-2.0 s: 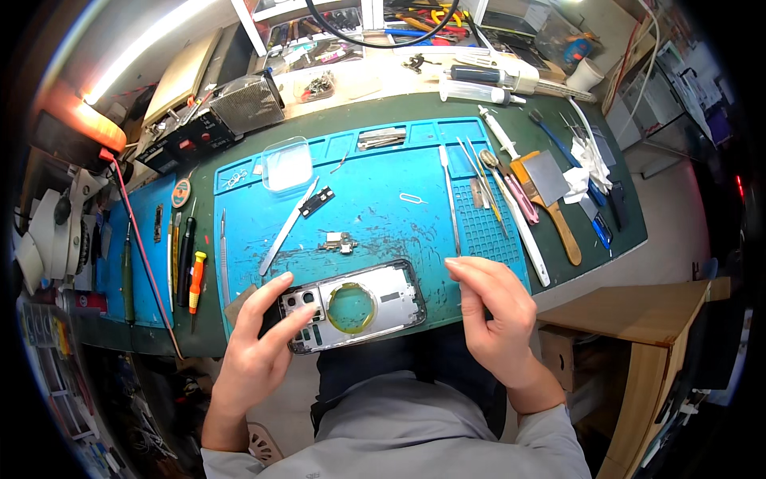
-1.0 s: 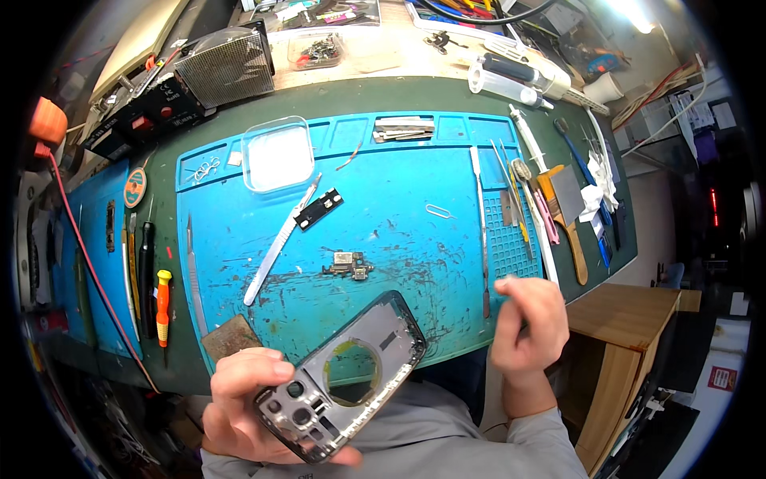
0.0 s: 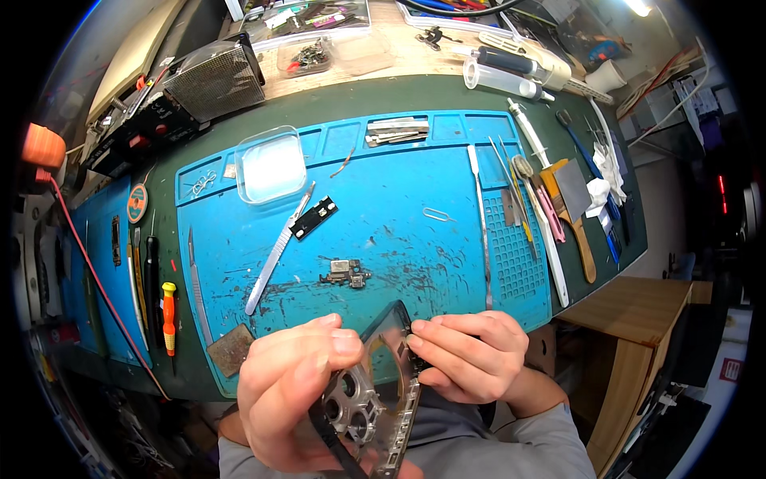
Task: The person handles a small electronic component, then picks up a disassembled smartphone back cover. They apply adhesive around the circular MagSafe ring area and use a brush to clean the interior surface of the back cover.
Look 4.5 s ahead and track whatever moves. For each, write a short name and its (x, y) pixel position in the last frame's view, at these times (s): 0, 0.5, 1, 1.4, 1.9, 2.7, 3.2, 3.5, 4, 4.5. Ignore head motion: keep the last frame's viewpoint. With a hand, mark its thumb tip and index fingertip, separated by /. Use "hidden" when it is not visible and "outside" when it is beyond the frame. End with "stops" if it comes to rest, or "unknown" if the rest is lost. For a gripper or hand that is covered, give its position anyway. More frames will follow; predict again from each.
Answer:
smartphone back housing: (371, 390) (370, 392) (333, 379) (338, 384) (336, 397) (353, 380) (358, 381) (391, 371) (374, 338) (374, 338)
white toothbrush: (545, 231) (545, 231) (545, 231) (545, 231) (538, 223) (461, 330) (527, 270) (547, 233) stops
left hand: outside/(321, 348) outside/(319, 359) (352, 474)/(230, 365) (375, 478)/(243, 383) (314, 474)/(248, 359) (355, 430)/(346, 309) (314, 435)/(323, 298) (340, 438)/(298, 291) (376, 380)/(330, 303) unknown
right hand: (416, 366)/(421, 336) (415, 363)/(420, 337) (417, 361)/(428, 346) (419, 353)/(428, 344) (552, 260)/(562, 234) (498, 350)/(485, 336) (547, 311)/(547, 289) (594, 236)/(598, 216) (613, 188)/(610, 164) (639, 184)/(642, 168)

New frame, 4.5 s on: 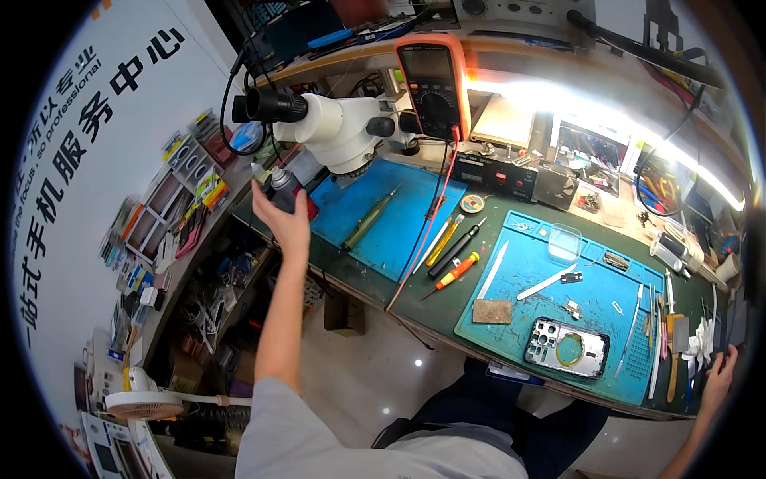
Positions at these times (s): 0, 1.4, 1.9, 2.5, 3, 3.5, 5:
smartphone back housing: (566, 348) (566, 348) (566, 348) (566, 348) (565, 348) (538, 355) (559, 326)
blue toothbrush: hidden (468, 408) (468, 404) (396, 381) (590, 344) (561, 366) (568, 391)
red spray can with straw: (294, 194) (349, 391) (348, 390) (273, 226) (288, 221) stops
left hand: (303, 193)/(264, 180) (361, 404)/(368, 405) (360, 402)/(369, 401) (272, 213)/(236, 202) (269, 218)/(230, 216) (524, 360)/(522, 272) (534, 350)/(580, 263)
right hand: (723, 356)/(730, 343) (489, 417)/(470, 402) (490, 414)/(471, 400) (418, 398)/(406, 378) (578, 384)/(608, 328) (545, 404)/(581, 353) (588, 425)/(581, 391)

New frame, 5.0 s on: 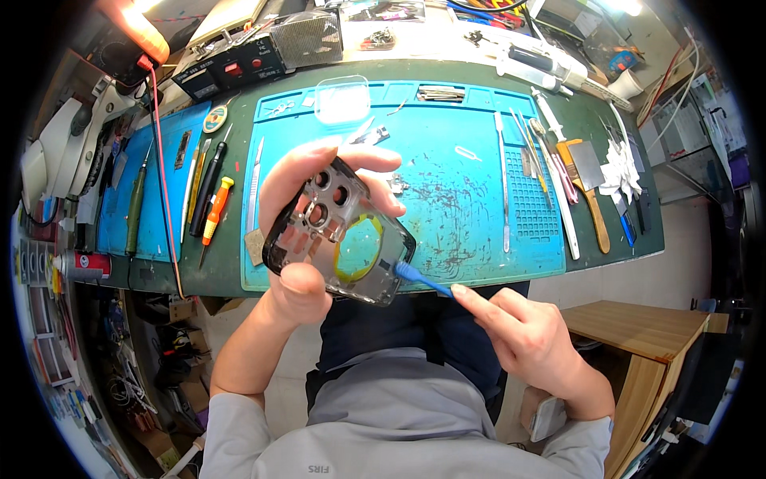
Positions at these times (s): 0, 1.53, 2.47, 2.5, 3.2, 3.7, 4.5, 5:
smartphone back housing: (343, 237) (342, 229) (343, 227) (343, 227) (342, 226) (332, 224) (326, 224) (330, 230)
blue toothbrush: (448, 291) (453, 283) (456, 281) (453, 280) (458, 277) (525, 243) (460, 282) (429, 303)
left hand: (269, 329)/(321, 119) (258, 283)/(307, 107) (287, 275)/(323, 106) (286, 272)/(323, 107) (269, 275)/(308, 99) (231, 174)/(286, 128) (285, 184)/(314, 173) (283, 195)/(311, 182)
right hand: (501, 322)/(465, 290) (506, 319)/(472, 283) (511, 310)/(478, 276) (513, 308)/(480, 274) (504, 308)/(476, 274) (529, 295)/(522, 254) (469, 322)/(465, 298) (478, 328)/(475, 300)

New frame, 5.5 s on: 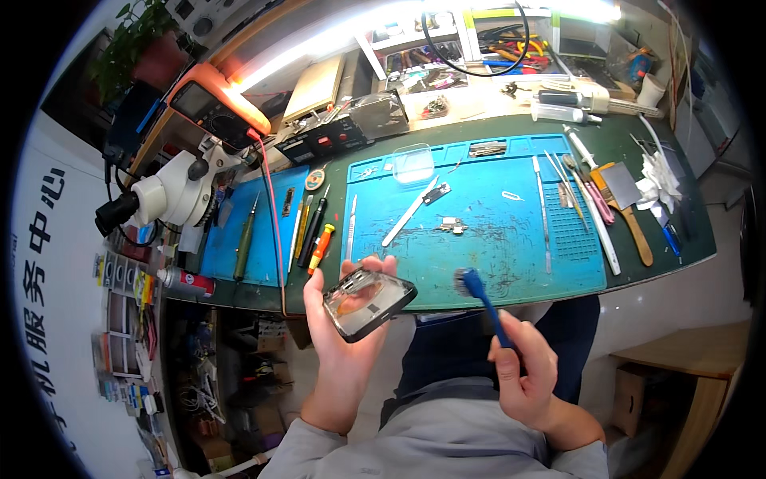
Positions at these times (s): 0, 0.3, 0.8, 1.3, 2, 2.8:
smartphone back housing: (367, 304) (334, 310) (341, 316) (340, 312) (358, 277) (363, 299)
blue toothbrush: (493, 316) (418, 321) (399, 347) (407, 354) (417, 355) (428, 356)
left hand: (313, 271)/(345, 267) (286, 290)/(314, 281) (293, 295)/(319, 285) (294, 294)/(320, 281) (316, 276)/(335, 231) (312, 283)/(334, 276)
right hand: (495, 349)/(496, 312) (444, 362)/(428, 322) (445, 364)/(428, 332) (433, 381)/(406, 353) (432, 400)/(408, 387) (467, 367)/(449, 344)

